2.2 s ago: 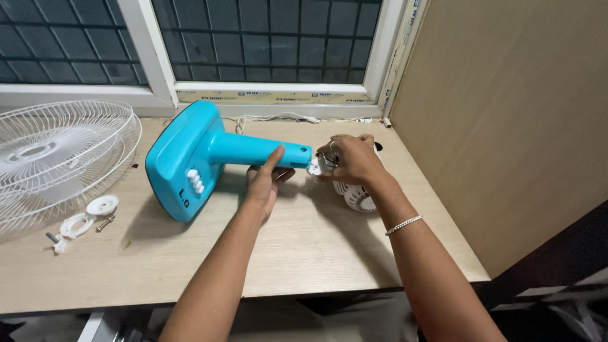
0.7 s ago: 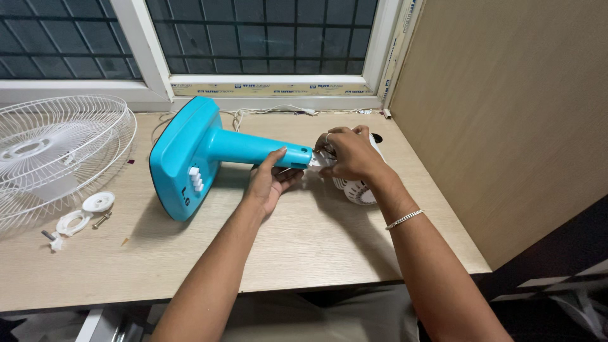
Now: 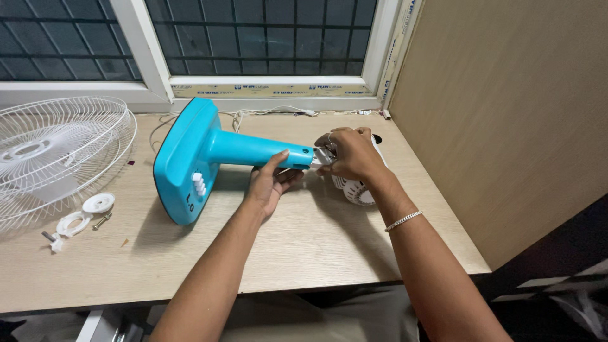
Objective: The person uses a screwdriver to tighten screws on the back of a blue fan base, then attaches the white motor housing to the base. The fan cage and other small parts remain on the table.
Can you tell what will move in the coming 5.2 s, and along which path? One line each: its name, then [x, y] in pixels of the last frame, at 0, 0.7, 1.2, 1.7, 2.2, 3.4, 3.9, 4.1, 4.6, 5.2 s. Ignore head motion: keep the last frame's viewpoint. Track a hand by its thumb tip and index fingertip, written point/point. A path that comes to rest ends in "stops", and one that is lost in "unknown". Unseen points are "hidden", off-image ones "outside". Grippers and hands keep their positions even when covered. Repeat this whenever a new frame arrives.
blue fan base: [213, 150] [215, 149] [191, 154] [201, 151] [206, 152] [202, 153] [202, 151] [201, 151] [200, 151] [192, 150]
white fan motor housing: [358, 171] [358, 168] [360, 166] [363, 164] [367, 162] stops
left hand: [284, 153]/[287, 154] [288, 153]/[289, 153] [266, 142]/[262, 147] [274, 144]/[275, 149] [278, 145]/[281, 150] [275, 146]/[277, 149] [273, 145]/[276, 149] [273, 145]/[275, 149] [273, 145]/[275, 149] [262, 139]/[260, 149]
right hand: [319, 179]/[318, 146] [322, 181]/[313, 151] [314, 150]/[319, 138] [326, 164]/[320, 155] [316, 160]/[313, 152] [310, 157]/[306, 139] [311, 166]/[305, 139] [315, 164]/[305, 135] stops

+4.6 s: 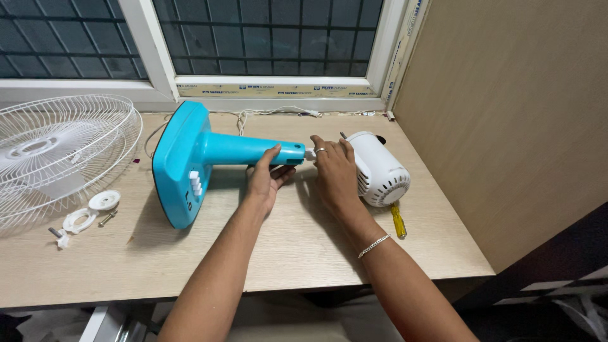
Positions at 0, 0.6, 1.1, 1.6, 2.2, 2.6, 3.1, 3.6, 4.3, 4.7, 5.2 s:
blue fan base: [204, 151] [197, 151] [180, 150] [175, 154] [184, 153] [203, 146] [209, 148] [206, 147] stops
white fan motor housing: [374, 168] [373, 168] [373, 168] [373, 167] [373, 167] [373, 168] [375, 168] [374, 168] [372, 169] [363, 168] [360, 170]
left hand: [277, 147]/[280, 150] [266, 140]/[265, 150] [253, 138]/[247, 148] [238, 137]/[242, 152] [247, 138]/[231, 154] [270, 142]/[239, 156] [280, 143]/[275, 152] [283, 144]/[290, 154] [279, 145]/[286, 153] [281, 144]/[291, 155] [290, 149]/[290, 156]
right hand: [318, 161]/[314, 137] [316, 162]/[312, 138] [315, 162]/[312, 139] [316, 162]/[311, 138] [316, 164]/[312, 140] [315, 163]/[314, 149] [318, 162]/[318, 160] [315, 166]/[317, 158] [319, 173]/[319, 125] [363, 132]/[385, 108] [359, 142]/[368, 153]

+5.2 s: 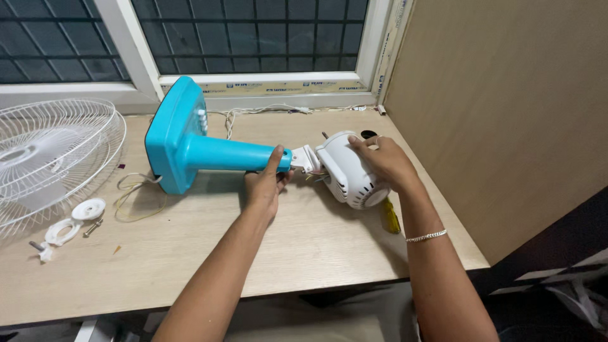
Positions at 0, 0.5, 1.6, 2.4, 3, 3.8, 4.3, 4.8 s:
blue fan base: [190, 149] [193, 145] [178, 153] [188, 144] [188, 154] [195, 155] stops
left hand: [281, 149]/[281, 157] [282, 147]/[284, 157] [259, 141]/[259, 149] [269, 140]/[271, 148] [275, 145]/[273, 151] [281, 152]/[280, 157] [285, 155]/[280, 159] [253, 144]/[275, 156]
right hand: [350, 140]/[360, 151] [326, 136]/[341, 105] [316, 172]/[308, 142] [313, 172]/[306, 142] [313, 174]/[306, 144] [308, 176]/[299, 150] [305, 179]/[303, 137] [305, 179]/[297, 130]

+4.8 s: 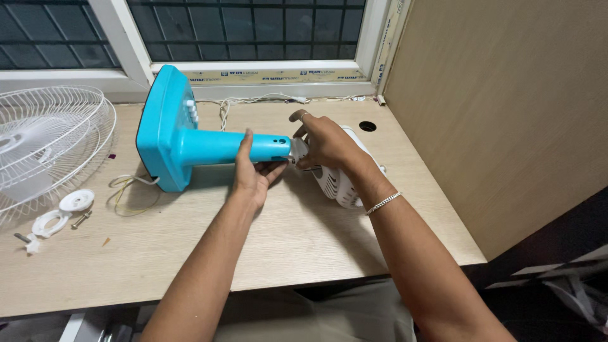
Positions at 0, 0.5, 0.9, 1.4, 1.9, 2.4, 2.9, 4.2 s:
blue fan base: [183, 144] [183, 148] [181, 159] [196, 163] [195, 164] [191, 166] [185, 164] [185, 190]
left hand: [245, 131]/[269, 144] [252, 139]/[269, 148] [251, 153]/[266, 161] [262, 158]/[275, 168] [263, 156]/[275, 166] [259, 159]/[272, 169] [256, 157]/[270, 167] [267, 182]/[272, 185]
right hand: [300, 168]/[291, 118] [300, 172]/[291, 117] [300, 177]/[290, 130] [307, 178]/[302, 134] [306, 175]/[307, 135] [307, 181]/[310, 140] [306, 179]/[309, 146] [316, 180]/[312, 144]

